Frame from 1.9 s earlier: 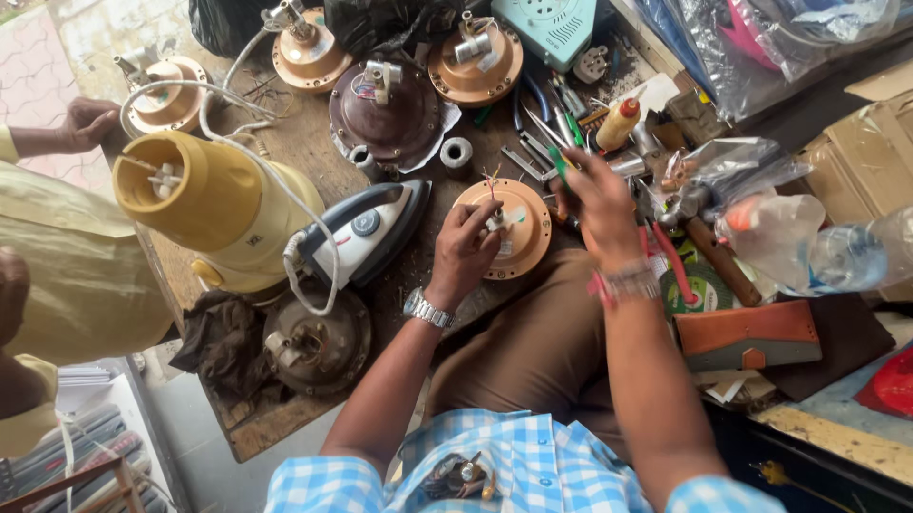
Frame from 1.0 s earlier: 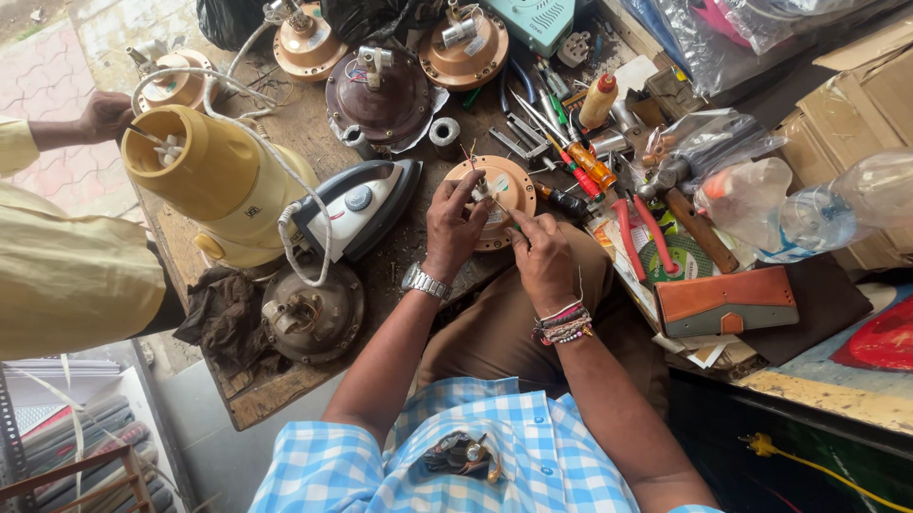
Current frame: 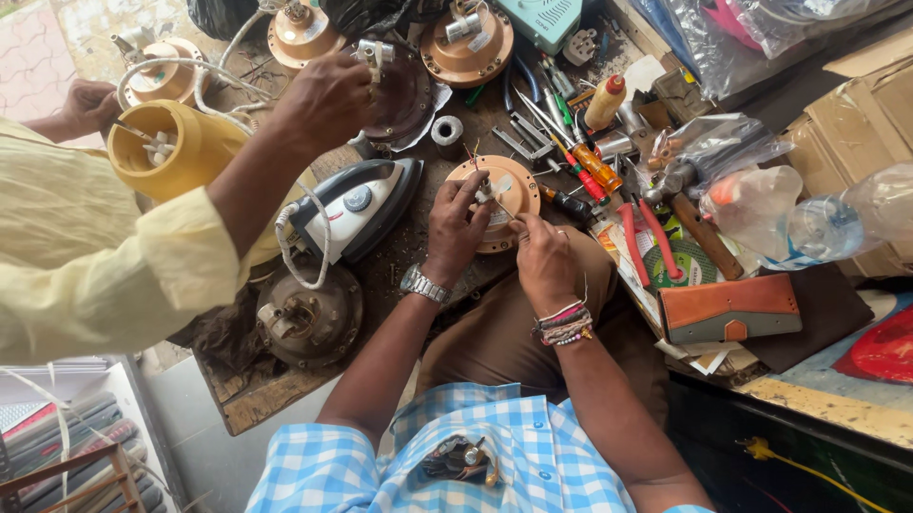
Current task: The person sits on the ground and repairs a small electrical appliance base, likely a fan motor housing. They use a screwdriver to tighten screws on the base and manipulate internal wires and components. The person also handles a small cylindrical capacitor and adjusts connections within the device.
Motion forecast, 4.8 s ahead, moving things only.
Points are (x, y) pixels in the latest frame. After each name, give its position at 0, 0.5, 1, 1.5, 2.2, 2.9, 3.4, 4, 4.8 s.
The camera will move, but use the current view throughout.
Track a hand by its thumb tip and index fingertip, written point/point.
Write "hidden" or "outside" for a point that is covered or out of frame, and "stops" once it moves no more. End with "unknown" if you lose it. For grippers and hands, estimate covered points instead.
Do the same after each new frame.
left hand: (486, 205)/(483, 169) (486, 206)/(481, 170) (488, 204)/(482, 170) (488, 204)/(483, 171) (488, 205)/(484, 173) (489, 210)/(485, 175) (407, 330)/(371, 273) (484, 208)/(478, 171) (489, 201)/(488, 175)
right hand: (512, 220)/(520, 215) (514, 225)/(531, 212) (513, 214)/(524, 208) (509, 225)/(531, 217) (511, 223)/(531, 214) (515, 220)/(524, 220) (511, 220)/(519, 218) (514, 220)/(522, 204) (508, 223)/(507, 199)

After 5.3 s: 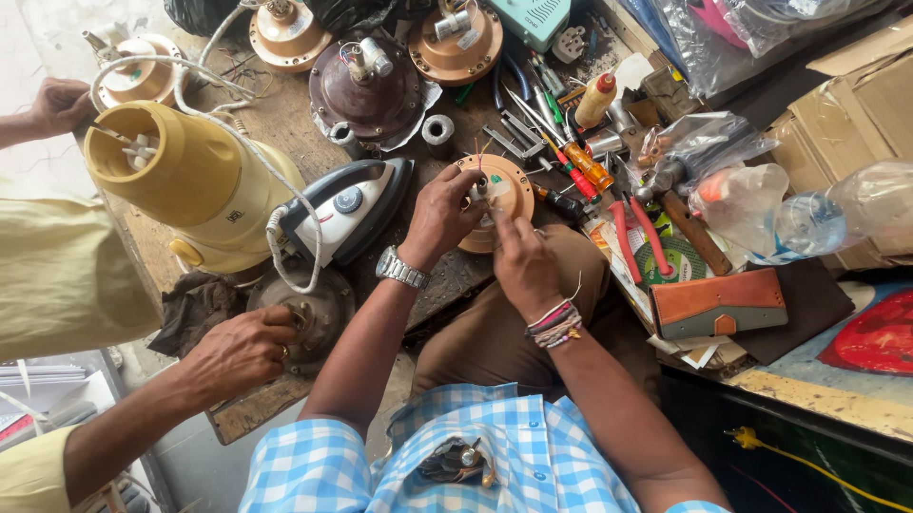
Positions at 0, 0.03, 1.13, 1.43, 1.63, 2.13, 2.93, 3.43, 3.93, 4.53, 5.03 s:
green-handled screwdriver: (495, 215) (495, 215) (536, 200) (539, 200) (543, 200) (551, 198) (542, 209) hidden hidden hidden (484, 206)
small white cylindrical capacitor: (603, 144) (603, 144) (603, 144) (603, 144) (603, 144) (603, 144) (603, 144) (596, 141) (557, 183) (501, 243) (434, 161)
left hand: (484, 205)/(482, 177) (485, 205)/(482, 177) (463, 209)/(460, 197) (441, 218)/(439, 216) (421, 227)/(419, 221) (416, 211)/(403, 227) outside (573, 365)/(547, 342) (493, 291)/(480, 290) (480, 244)/(490, 230) (425, 163)/(423, 149)
right hand: (499, 236)/(495, 210) (500, 240)/(494, 212) (528, 213)/(525, 203) (532, 212)/(529, 201) (535, 210)/(533, 200) (544, 207)/(548, 194) (531, 209)/(535, 192) (581, 135)/(590, 134) (588, 119)/(590, 122) (479, 285)/(480, 273) (461, 204)/(480, 173)

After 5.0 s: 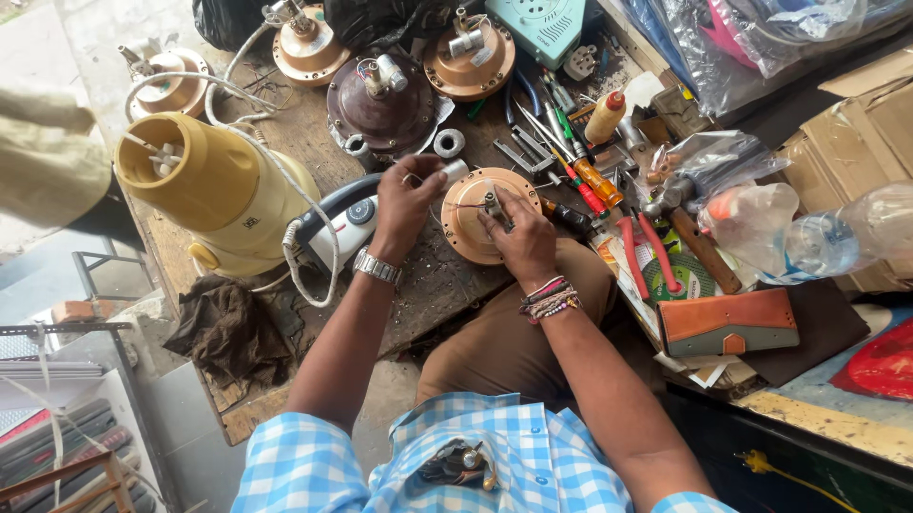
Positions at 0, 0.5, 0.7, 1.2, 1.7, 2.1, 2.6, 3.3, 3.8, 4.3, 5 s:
green-handled screwdriver: (499, 217) (514, 217) (516, 217) (514, 216) (516, 208) (517, 207) (521, 208) (518, 233) (526, 232) (528, 228) (550, 238)
small white cylindrical capacitor: (454, 171) (480, 195) (479, 196) (484, 186) (481, 191) (481, 189) (479, 197) stops
left hand: (444, 172)/(442, 159) (467, 206)/(464, 193) (462, 201)/(463, 192) (481, 196)/(474, 178) (484, 203)/(471, 194) (469, 198)/(470, 196) (435, 199)/(439, 202) (466, 243)/(464, 236) (494, 228)/(498, 236) (490, 237)/(484, 240) (466, 244)/(472, 229)
right hand: (477, 214)/(497, 184) (492, 213)/(500, 188) (495, 211)/(501, 187) (496, 212)/(503, 186) (496, 208)/(505, 193) (494, 210)/(505, 194) (498, 212)/(516, 183) (504, 235)/(500, 214) (508, 237)/(507, 225) (507, 230)/(513, 228) (531, 233)/(539, 231)

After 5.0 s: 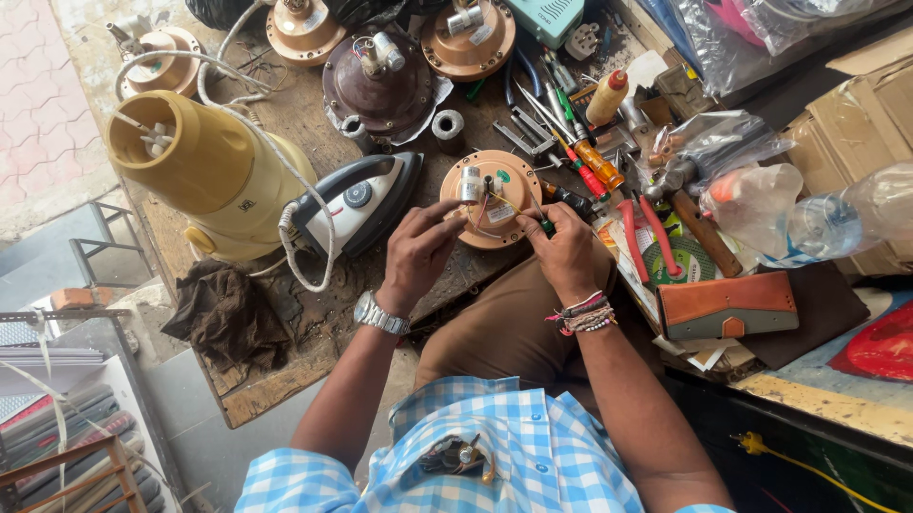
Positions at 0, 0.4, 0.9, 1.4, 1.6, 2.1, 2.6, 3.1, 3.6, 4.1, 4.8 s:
green-handled screwdriver: (542, 221) (537, 225) (535, 223) (535, 223) (535, 225) (539, 216) (531, 223) (529, 223) (527, 223) (520, 225) hidden
left hand: (456, 229)/(462, 214) (474, 236)/(469, 222) (463, 225)/(479, 207) (462, 199)/(468, 188) (467, 207)/(477, 194) (487, 207)/(489, 197) (497, 214)/(497, 205) (495, 221)/(501, 209) (493, 226)/(505, 211) (490, 222)/(495, 212) (483, 206)/(486, 195)
right hand: (523, 216)/(531, 214) (519, 217)/(525, 214) (518, 219)/(523, 215) (516, 218)/(522, 213) (516, 219)/(520, 213) (518, 212)/(524, 207) (513, 211)/(521, 206) (513, 217)/(516, 208) (513, 213)/(515, 209) (503, 216)/(511, 210) (505, 213)/(505, 197)

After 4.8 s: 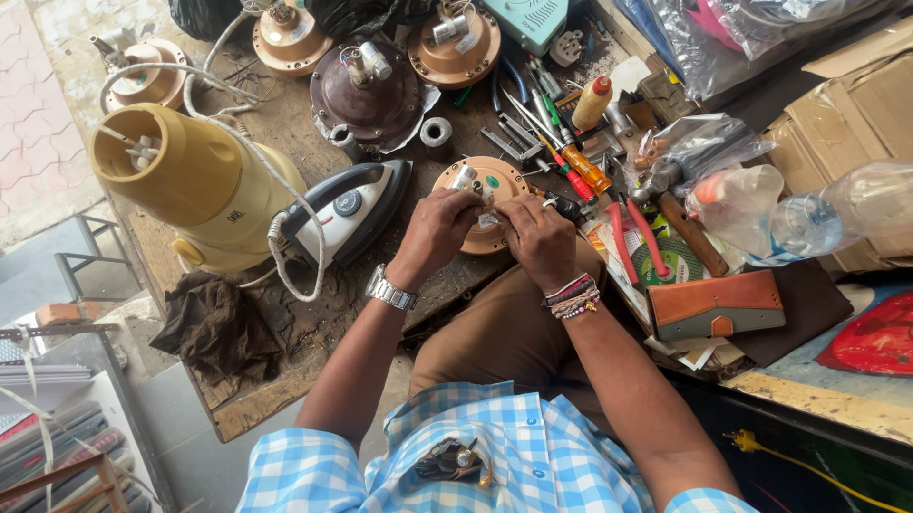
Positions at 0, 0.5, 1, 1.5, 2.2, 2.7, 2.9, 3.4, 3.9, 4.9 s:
green-handled screwdriver: hidden hidden (510, 231) (513, 227) (518, 221) (513, 223) (512, 218) (531, 199) (543, 195) (523, 214)
left hand: (478, 212)/(481, 200) (481, 216)/(484, 208) (480, 217)/(483, 209) (479, 218)/(482, 210) (479, 215)/(480, 208) (477, 223)/(489, 206) (476, 225)/(488, 208) (475, 219)/(471, 213) (474, 213)/(469, 214) (487, 201)/(478, 202)
right hand: (500, 218)/(500, 202) (504, 206)/(501, 208) (499, 208)/(490, 218) (494, 214)/(495, 212) (494, 217)/(499, 209) (494, 217)/(500, 212) (497, 216)/(497, 213) (523, 193)/(514, 213) (529, 190)/(520, 208) (520, 219)/(529, 208)

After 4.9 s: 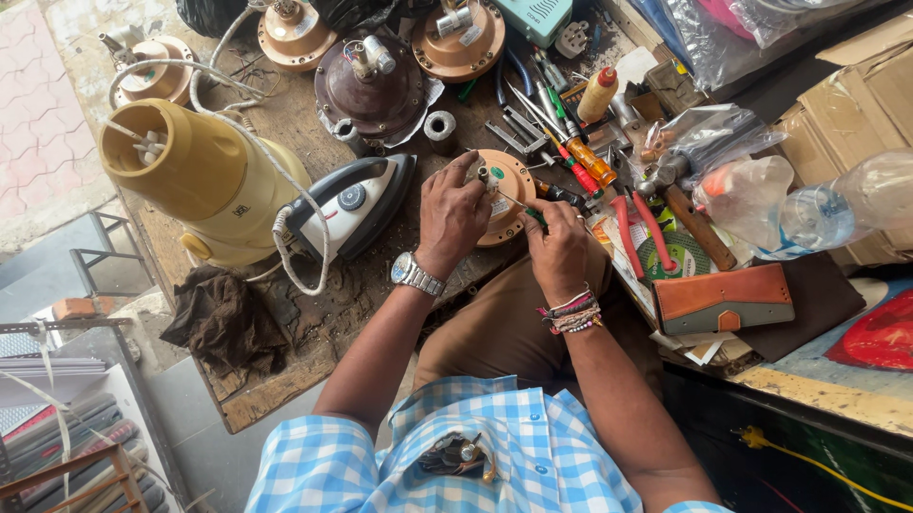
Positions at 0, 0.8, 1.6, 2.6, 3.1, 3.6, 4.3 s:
green-handled screwdriver: (525, 208) (516, 211) (516, 211) (511, 212) (510, 213) (516, 215) (505, 209)
right hand: (522, 212)/(531, 202) (513, 213)/(523, 197) (509, 214)/(528, 203) (503, 217)/(516, 199) (509, 220)/(512, 202) (505, 216)/(512, 199) (505, 213)/(508, 200)

